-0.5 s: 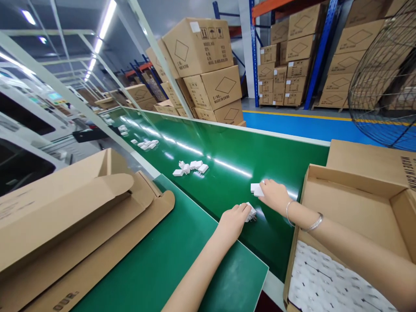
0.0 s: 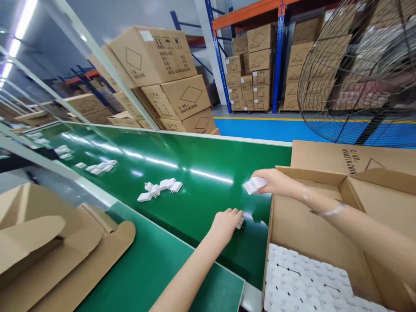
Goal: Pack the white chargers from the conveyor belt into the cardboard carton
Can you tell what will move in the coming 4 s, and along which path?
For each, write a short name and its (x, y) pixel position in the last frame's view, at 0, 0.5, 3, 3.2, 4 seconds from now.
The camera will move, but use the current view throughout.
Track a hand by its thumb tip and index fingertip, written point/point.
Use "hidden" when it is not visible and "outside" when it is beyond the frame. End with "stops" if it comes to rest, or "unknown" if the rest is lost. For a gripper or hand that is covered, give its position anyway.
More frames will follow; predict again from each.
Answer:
pair of white chargers: (239, 222) (302, 260) hidden hidden hidden
pair of white chargers: (255, 185) (362, 299) hidden hidden hidden
bunch of white chargers: (148, 192) (148, 192) (148, 192) (148, 192) (183, 200)
bunch of white chargers: (174, 185) (174, 185) (174, 185) (174, 185) (192, 191)
left hand: (234, 224)/(240, 221) (288, 250)/(295, 254) (367, 277)/(342, 260) unknown
right hand: (256, 194)/(252, 186) (327, 286)/(327, 264) unknown

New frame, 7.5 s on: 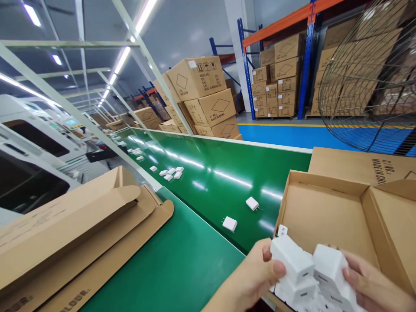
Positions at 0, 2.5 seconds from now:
white charger: (229, 224) (332, 245)
white charger: (252, 204) (358, 251)
left hand: (289, 268)/(303, 257) (331, 250)/(336, 235)
right hand: (334, 263)/(310, 253) (357, 254)/(365, 254)

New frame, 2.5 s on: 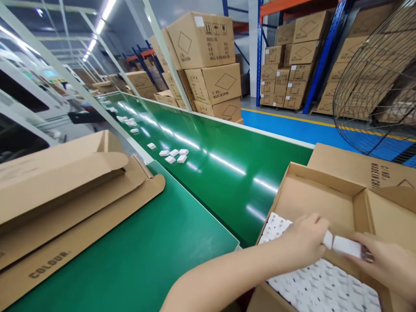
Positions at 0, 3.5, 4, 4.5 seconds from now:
left hand: (321, 243)/(329, 230) (246, 209)/(249, 210) (233, 208)/(235, 214) (233, 209)/(234, 217)
right hand: (343, 249)/(350, 250) (307, 300)/(304, 289) unknown

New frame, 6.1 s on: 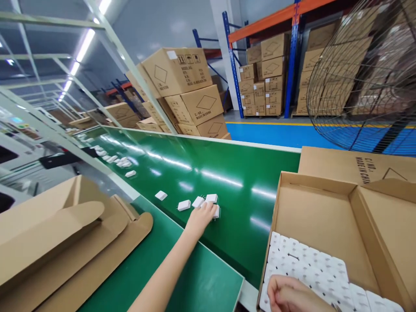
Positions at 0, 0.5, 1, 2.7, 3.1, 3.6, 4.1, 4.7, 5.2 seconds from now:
pair of white chargers: (214, 211) (216, 214) outside hidden hidden (410, 309) hidden hidden hidden
white charger: (211, 198) (211, 198) (213, 202) hidden (347, 258) (401, 293) hidden hidden hidden
white charger: (198, 202) (198, 202) (198, 202) (198, 202) (198, 202) (198, 202) (217, 215) (242, 233) (241, 227)
white charger: (184, 205) (184, 205) (184, 205) (184, 205) (184, 205) (184, 205) (184, 205) (193, 218) (198, 215)
left hand: (206, 214)/(214, 211) (215, 216)/(220, 214) (137, 293)/(159, 278) outside outside/(309, 281) (382, 292)/(367, 267) (250, 225)/(256, 217) (192, 221)/(196, 214) (200, 218)/(204, 213)

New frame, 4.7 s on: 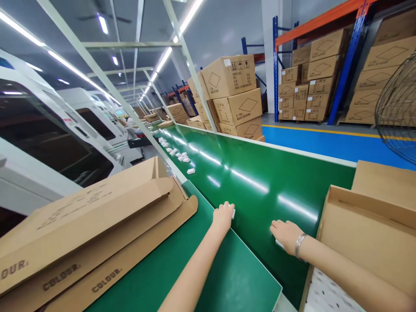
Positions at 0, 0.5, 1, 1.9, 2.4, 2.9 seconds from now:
white charger: (280, 243) (291, 241) (351, 305) outside (385, 261) (354, 266)
white charger: (233, 213) (237, 212) (331, 300) outside (347, 245) hidden
white charger: hidden hidden (315, 297) outside (341, 238) hidden
left hand: (231, 215)/(234, 210) (238, 214)/(242, 211) outside/(330, 281) outside/(333, 299) (352, 261)/(345, 226) (349, 271)/(347, 265)
right hand: (278, 243)/(273, 235) (295, 245)/(287, 237) (348, 309)/(336, 277) outside/(336, 292) (391, 270)/(375, 243) (363, 275)/(350, 258)

